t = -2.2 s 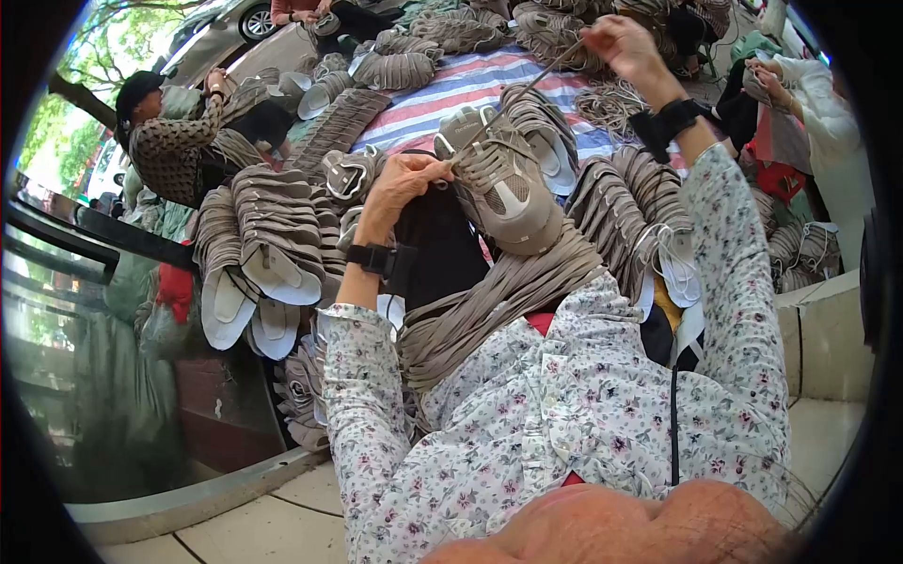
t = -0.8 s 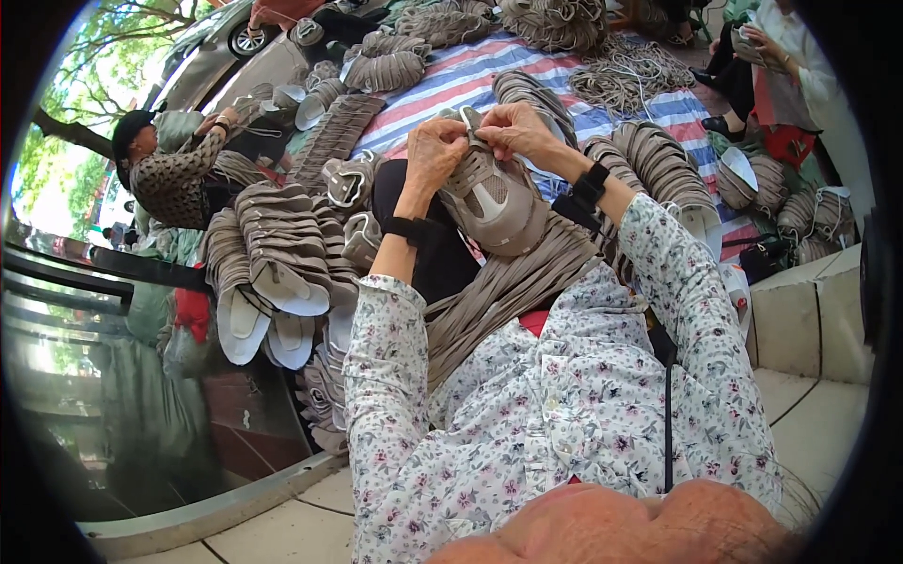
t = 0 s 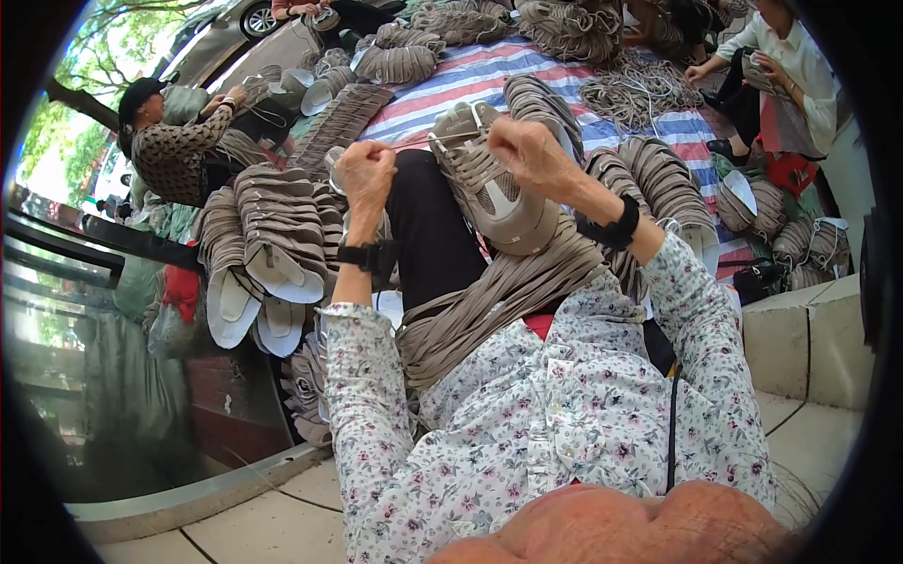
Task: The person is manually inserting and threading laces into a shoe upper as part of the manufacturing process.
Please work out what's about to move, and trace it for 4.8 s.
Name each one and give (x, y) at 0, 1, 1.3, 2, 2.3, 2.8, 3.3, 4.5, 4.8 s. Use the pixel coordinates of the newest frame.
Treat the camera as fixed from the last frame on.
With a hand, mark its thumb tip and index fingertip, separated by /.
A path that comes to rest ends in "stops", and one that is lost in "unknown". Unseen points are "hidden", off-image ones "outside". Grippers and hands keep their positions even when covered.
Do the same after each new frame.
beige flat shoelace: (466, 152) (456, 145) (449, 147) (450, 148) (442, 149) (460, 151) (481, 148) (468, 175) (477, 170)
left hand: (387, 149)/(391, 149) (341, 207)/(342, 204) (310, 220)/(312, 215) (299, 229)/(299, 224) (240, 263)/(239, 258) (307, 219)/(308, 205) (441, 168)/(439, 164) (310, 264)/(313, 238) (428, 176)/(439, 170)
right hand: (498, 148)/(502, 146) (498, 129)/(516, 147) (499, 123)/(508, 146) (504, 126)/(515, 144) (512, 120)/(513, 126) (494, 148)/(476, 142) (509, 96)/(502, 107) (557, 111)/(555, 127) (509, 117)/(521, 133)

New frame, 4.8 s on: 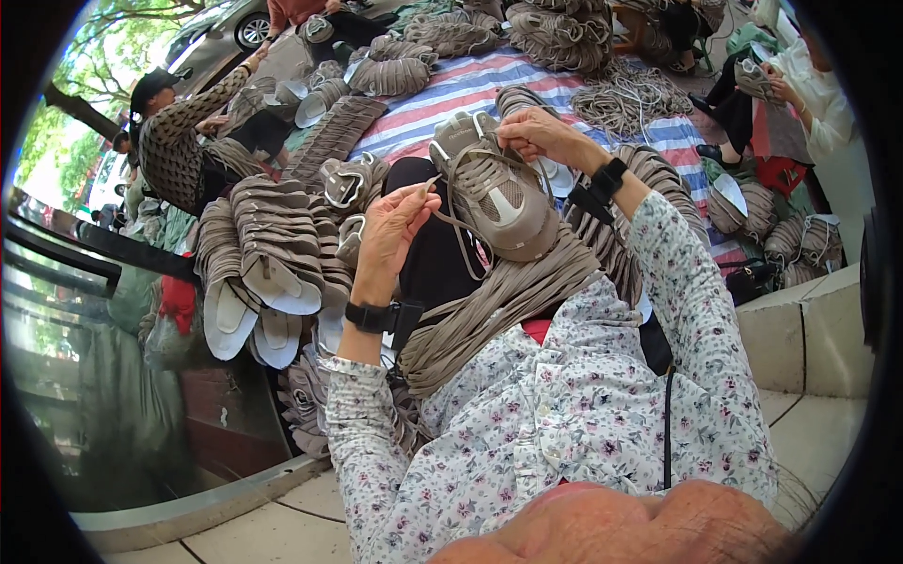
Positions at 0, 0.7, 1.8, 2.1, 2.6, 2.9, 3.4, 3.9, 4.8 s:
beige flat shoelace: (466, 183) (466, 188) (467, 190) (466, 191) (464, 189) (462, 189) (458, 189) (452, 201) (476, 149)
left hand: (418, 189)/(429, 183) (432, 168)/(436, 176) (437, 162)/(435, 169) (438, 162)/(435, 172) (436, 163)/(435, 172) (440, 163)/(441, 175) (433, 163)/(436, 177) (434, 165)/(435, 173) (453, 157)/(449, 153)
right hand: (498, 131)/(509, 146) (491, 130)/(503, 133) (457, 156)/(453, 153) (454, 161)/(449, 156) (452, 163)/(448, 159) (452, 160)/(448, 156) (448, 159)/(442, 158) (446, 162)/(441, 158) (541, 51)/(531, 55)

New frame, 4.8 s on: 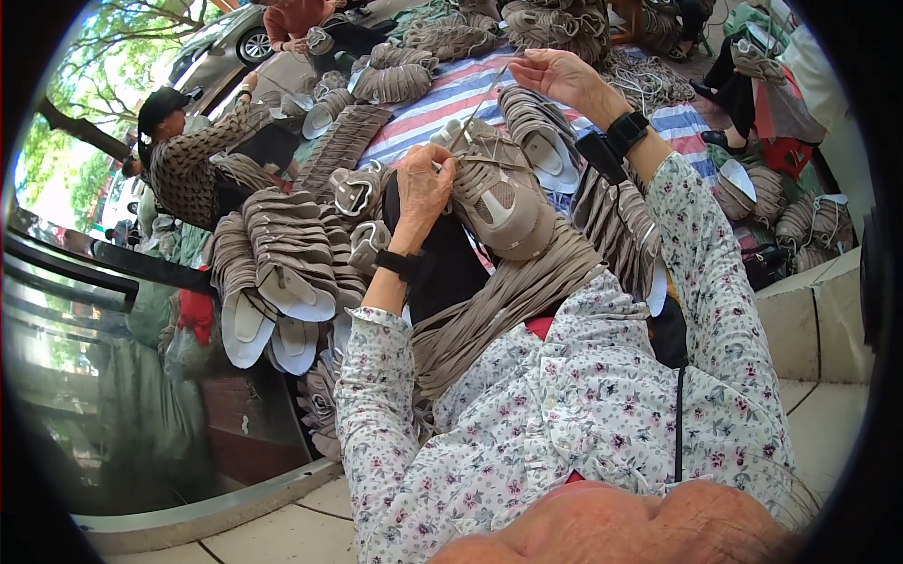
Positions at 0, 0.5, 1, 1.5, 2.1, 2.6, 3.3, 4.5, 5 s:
beige flat shoelace: (473, 151) (470, 144) (475, 145) (473, 172) (461, 181) (456, 167) (462, 167) (438, 164) (427, 158)
left hand: (451, 161)/(447, 157) (430, 169)/(434, 166) (439, 151)/(442, 148) (456, 144)/(455, 137) (456, 147)/(454, 148) (392, 159)/(395, 157) (373, 184)/(376, 182) (289, 271)/(288, 268) (254, 211)/(254, 206)
right hand: (527, 48)/(518, 53) outside outside (474, 135)/(474, 134) (463, 159)/(461, 154) (462, 144)/(468, 144) (460, 138)/(476, 135) (469, 128)/(470, 129) (463, 140)/(464, 141)

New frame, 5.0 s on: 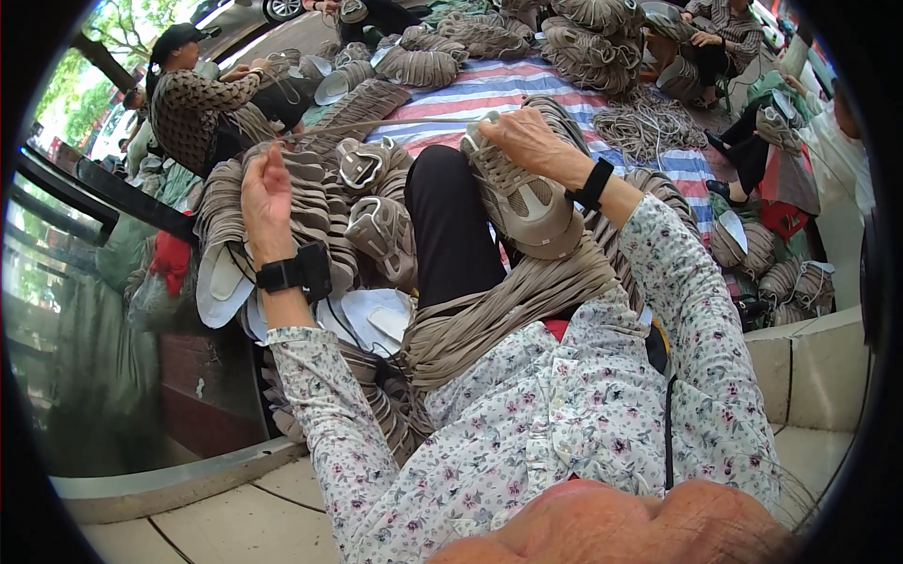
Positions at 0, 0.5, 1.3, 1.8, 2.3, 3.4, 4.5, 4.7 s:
beige flat shoelace: (459, 141) (458, 142) (465, 146) (498, 169) (512, 162) (505, 164) (496, 169) (497, 168)
left hand: (262, 155)/(264, 151) (258, 129)/(265, 116) (287, 136)/(306, 121) (444, 149)/(446, 160) (452, 150)/(449, 157) (457, 151)/(453, 156) (463, 146)/(459, 158) (469, 144)/(466, 156)
right hand: (497, 132)/(498, 134) (497, 128)/(493, 126) (499, 137)/(499, 136) (527, 135)/(511, 134) (671, 150)/(660, 140) (526, 123)/(530, 129) (484, 145)/(480, 143) (486, 148)/(483, 145)

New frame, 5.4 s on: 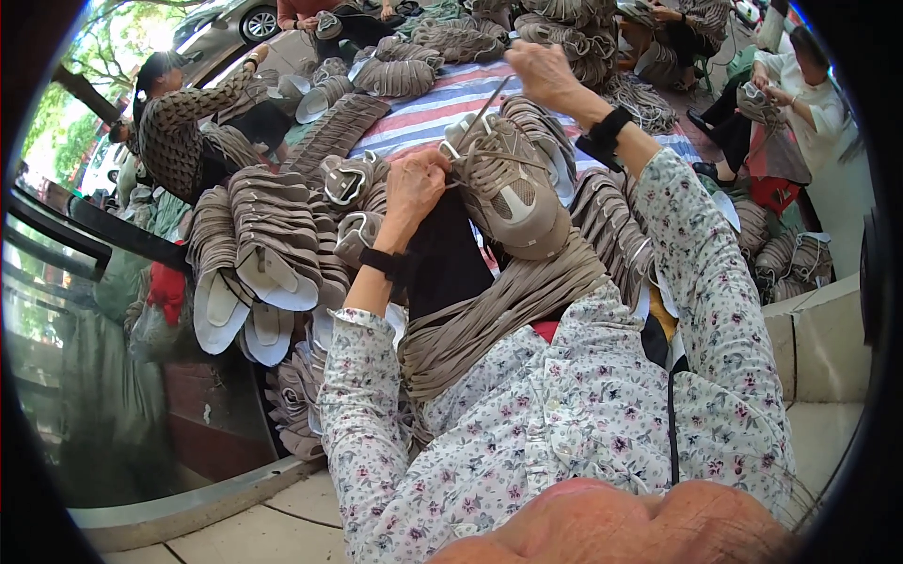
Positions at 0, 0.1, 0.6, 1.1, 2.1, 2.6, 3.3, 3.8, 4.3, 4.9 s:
beige flat shoelace: (485, 157) (490, 155) (488, 153) (487, 153) (485, 154) (485, 155) (481, 163) (476, 170) (469, 171) (468, 161)
left hand: (435, 166)/(442, 164) (441, 173)/(447, 175) (444, 154)/(441, 157) (435, 151)/(437, 149) (443, 149)/(446, 158) (446, 140)/(452, 153) (470, 137)/(473, 130) (474, 136)/(477, 132) (470, 137)/(468, 140) (384, 145)/(384, 143)
right hand: (520, 74)/(516, 71) (545, 65)/(549, 66) (555, 59)/(556, 58) (558, 59)/(559, 57) (574, 56)/(579, 54) (561, 55)/(566, 54) (507, 137)/(496, 129) (501, 149)/(488, 132) (474, 155)/(475, 147) (478, 147)/(483, 143)

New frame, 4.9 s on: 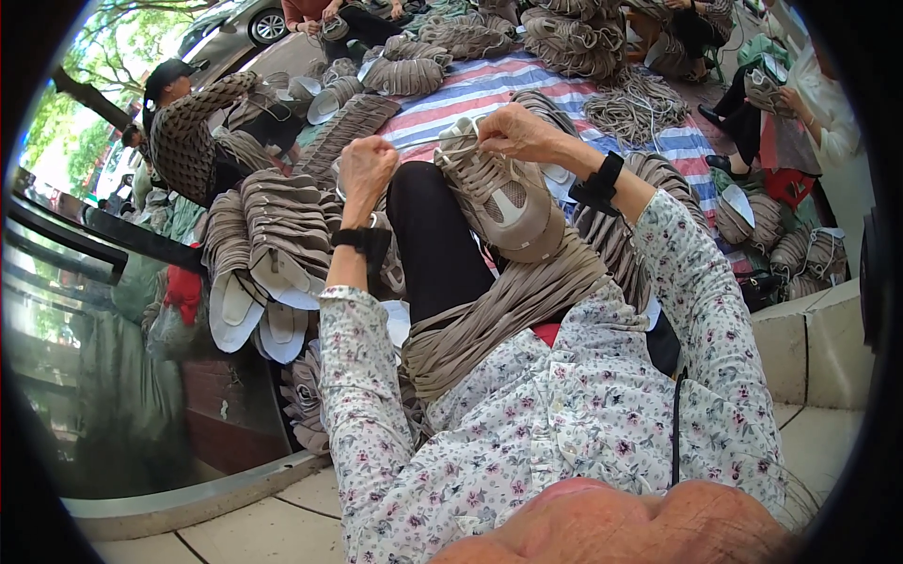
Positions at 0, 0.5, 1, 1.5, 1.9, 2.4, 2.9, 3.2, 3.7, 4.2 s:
beige mesh shoe uppers (nested): (505, 195) (511, 189) (512, 189) (512, 187) (508, 188) (507, 195) (475, 202) (478, 209) (485, 220) (486, 161)
beige flat shoelace: (473, 162) (465, 156) (470, 157) (472, 161) (479, 162) (477, 169) (432, 173) (441, 183) (448, 198) (428, 174)
left hand: (389, 149)/(389, 147) (337, 218)/(336, 215) (332, 241)/(331, 238) (350, 229)/(350, 227) (399, 158)/(401, 157) (456, 135)/(457, 147) (409, 141)/(423, 141) (421, 149)/(430, 150) (459, 165)/(458, 154) (453, 84)/(453, 69)
right hand: (481, 148)/(487, 145) (480, 122)/(497, 135) (479, 129)/(490, 132) (514, 120)/(511, 122) (538, 150)/(530, 149) (540, 168)/(534, 158) (525, 181)/(519, 171) (522, 185)/(516, 174) (536, 191)/(527, 185) (557, 127)/(533, 129)

